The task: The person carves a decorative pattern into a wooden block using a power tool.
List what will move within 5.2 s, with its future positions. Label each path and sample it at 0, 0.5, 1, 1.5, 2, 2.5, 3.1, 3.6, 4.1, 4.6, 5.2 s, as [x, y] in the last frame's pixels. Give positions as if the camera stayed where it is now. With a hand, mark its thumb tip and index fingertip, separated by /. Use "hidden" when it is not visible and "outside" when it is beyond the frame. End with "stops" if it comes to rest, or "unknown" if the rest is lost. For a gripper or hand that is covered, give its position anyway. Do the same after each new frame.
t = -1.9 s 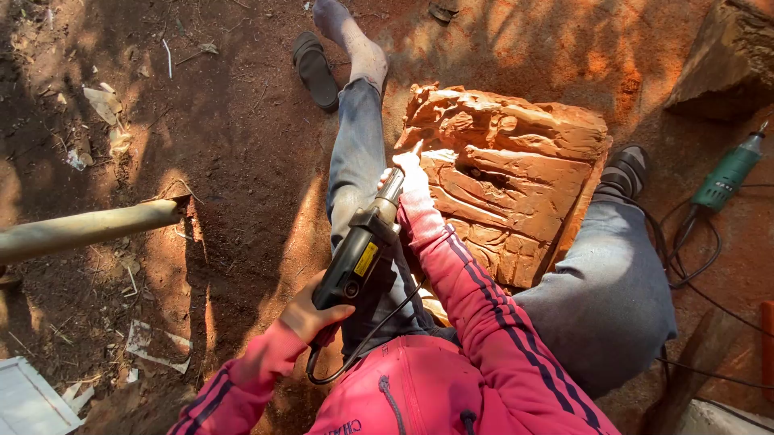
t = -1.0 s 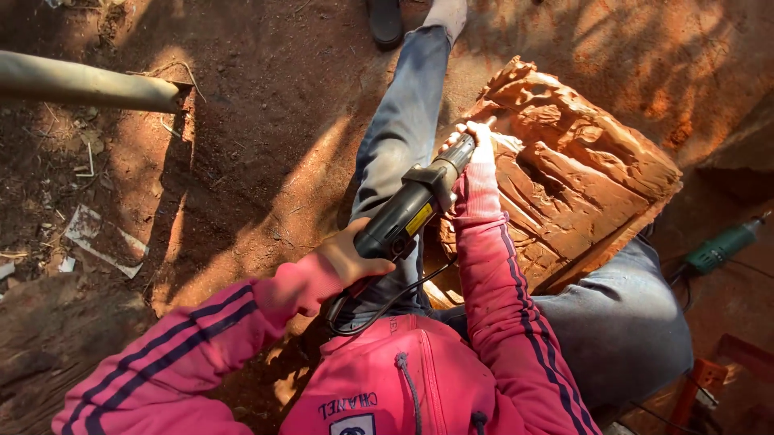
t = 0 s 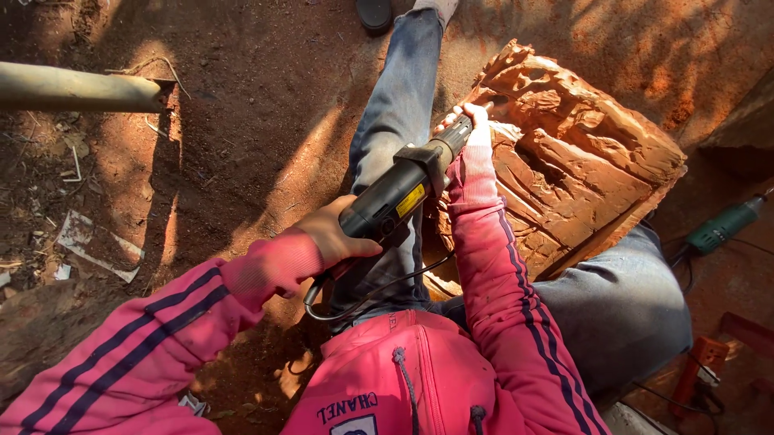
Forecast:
black die grinder with yellow label: [411, 178] [414, 201] [414, 213] [409, 180] [414, 162] [408, 180] [406, 205] [412, 201] [414, 200] [414, 202] [402, 214]
left hand: [394, 252]/[374, 205] [395, 275]/[368, 228] [397, 285]/[372, 237] [394, 253]/[376, 208] [399, 241]/[378, 189] [385, 252]/[367, 201] [367, 285]/[354, 236] [375, 265]/[362, 220] [393, 274]/[369, 229] [397, 272]/[371, 223] [387, 285]/[367, 241]
right hand: [462, 101]/[454, 106] [458, 115]/[448, 117] [456, 122]/[444, 118] [462, 101]/[451, 102] [469, 93]/[457, 97] [466, 102]/[452, 103] [457, 123]/[449, 118] [474, 121]/[463, 116] [459, 117]/[452, 119] [456, 117]/[448, 121] [438, 130]/[439, 123]

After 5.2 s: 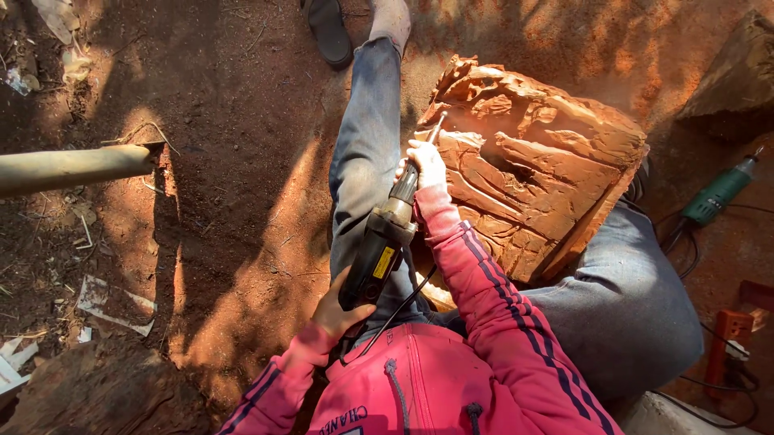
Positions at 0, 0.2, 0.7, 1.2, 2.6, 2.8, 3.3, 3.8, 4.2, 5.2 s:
left hand: [380, 306]/[358, 265] [381, 309]/[359, 268] [375, 319]/[352, 279] [377, 315]/[359, 276] [375, 311]/[350, 267] [372, 316]/[347, 272] [364, 311]/[343, 269] [366, 312]/[342, 277] [366, 313]/[345, 280] [384, 317]/[371, 293]
right hand: [407, 149]/[408, 142] [402, 154]/[407, 140] [396, 160]/[407, 162] [403, 159]/[409, 149] [418, 148]/[422, 153] [416, 149]/[416, 154] [407, 145]/[406, 150] [407, 143]/[410, 150] [396, 140]/[397, 144] [401, 143]/[413, 145]

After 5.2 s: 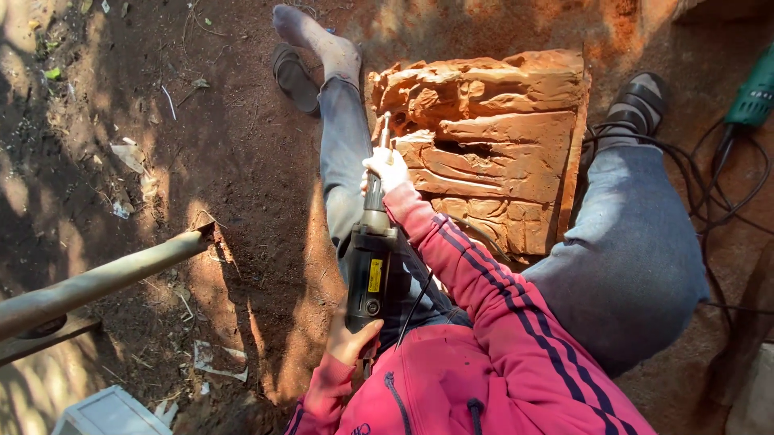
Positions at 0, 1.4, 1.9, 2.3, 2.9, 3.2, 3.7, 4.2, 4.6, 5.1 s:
black die grinder with yellow label: [371, 248] [383, 232] [393, 221] [392, 229] [391, 223] stops
left hand: [382, 321]/[368, 301] [390, 297]/[368, 264] [406, 283]/[376, 251] [400, 296]/[377, 263] [398, 291]/[374, 258] stops
right hand: [363, 161]/[377, 158] [377, 145]/[382, 136] [387, 135]/[389, 129] [380, 145]/[383, 135] [384, 140]/[384, 132] [384, 142]/[385, 132] [379, 142]/[378, 132] [384, 130]/[388, 133] [383, 132]/[385, 127] [380, 138]/[387, 128]

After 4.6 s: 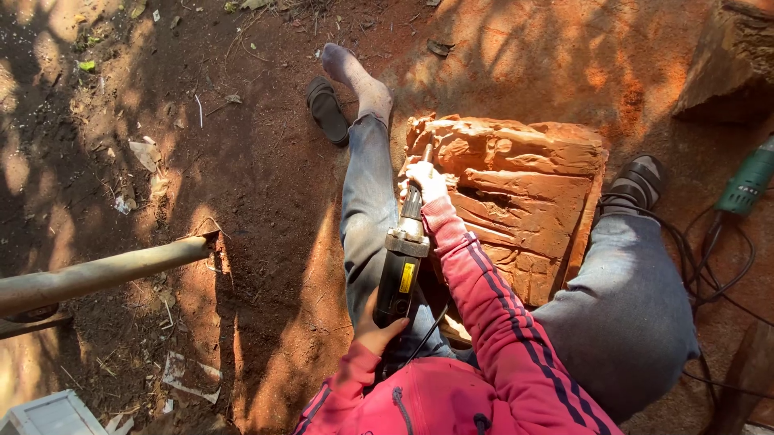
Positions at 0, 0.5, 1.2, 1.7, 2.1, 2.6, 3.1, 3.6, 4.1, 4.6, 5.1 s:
black die grinder with yellow label: [405, 253] [401, 256] [399, 262] [398, 265] [395, 268] [395, 267] [392, 259] [400, 261] [406, 265] [410, 258] [419, 257]
left hand: [406, 320]/[382, 287] [402, 324]/[380, 290] [399, 328]/[379, 294] [400, 333]/[381, 297] [398, 336]/[378, 301] [396, 334]/[377, 300] [388, 329]/[368, 293] [404, 326]/[377, 285] [406, 334]/[383, 295] [409, 326]/[386, 289] [414, 330]/[391, 289]
right hand: [406, 171]/[408, 167] [403, 176]/[410, 168] [400, 183]/[401, 173] [397, 187]/[398, 181] [393, 189]/[397, 192] [397, 186]/[398, 190] [404, 180]/[403, 171] [410, 180]/[410, 174] [411, 183]/[414, 181] [415, 174]/[418, 179] [436, 169]/[438, 162]

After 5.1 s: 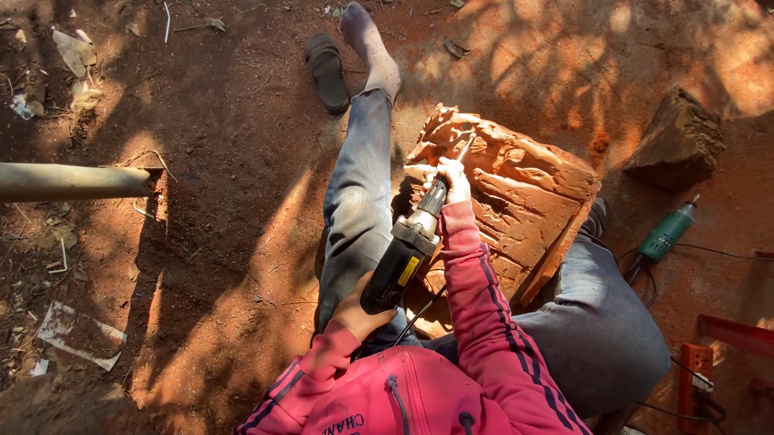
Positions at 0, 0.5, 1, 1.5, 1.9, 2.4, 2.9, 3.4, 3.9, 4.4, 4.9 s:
black die grinder with yellow label: [410, 245] [406, 249] [396, 261] [396, 264] [396, 267] [394, 267] [396, 264] [396, 265] [398, 265] [398, 263] [411, 250]
left hand: [399, 315]/[376, 271] [398, 316]/[374, 274] [395, 326]/[371, 281] [394, 328]/[372, 284] [391, 328]/[369, 288] [388, 332]/[366, 289] [392, 327]/[371, 286] [391, 332]/[367, 288] [389, 330]/[367, 288] [392, 330]/[368, 289] [404, 314]/[377, 271]
right hand: [441, 165]/[442, 158] [434, 170]/[438, 160] [423, 185]/[424, 181] [421, 186]/[424, 179] [420, 189]/[422, 182] [421, 188]/[424, 181] [421, 190]/[423, 182] [423, 189]/[423, 181] [427, 189]/[427, 180] [424, 188]/[426, 179] [444, 172]/[449, 160]

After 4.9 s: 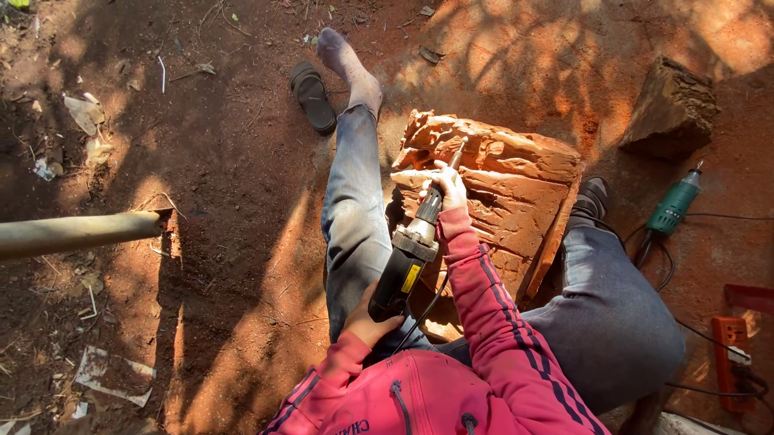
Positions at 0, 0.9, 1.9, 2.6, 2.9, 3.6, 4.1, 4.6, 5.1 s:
black die grinder with yellow label: [410, 254] [407, 252] [408, 255] [402, 261] [397, 265] stops
left hand: [409, 317]/[379, 278] [402, 316]/[381, 280] [401, 321]/[382, 281] [395, 327]/[377, 288] [390, 331]/[372, 294] [388, 334]/[372, 296] [389, 330]/[376, 296] [388, 333]/[375, 298] [399, 327]/[376, 292]
right hand: [432, 174]/[436, 161] [431, 169]/[430, 163] [431, 173]/[431, 164] [423, 181]/[426, 170] [412, 187]/[413, 179] [412, 190]/[411, 179] [410, 186]/[397, 175] [409, 188]/[406, 176] [409, 184]/[411, 181]

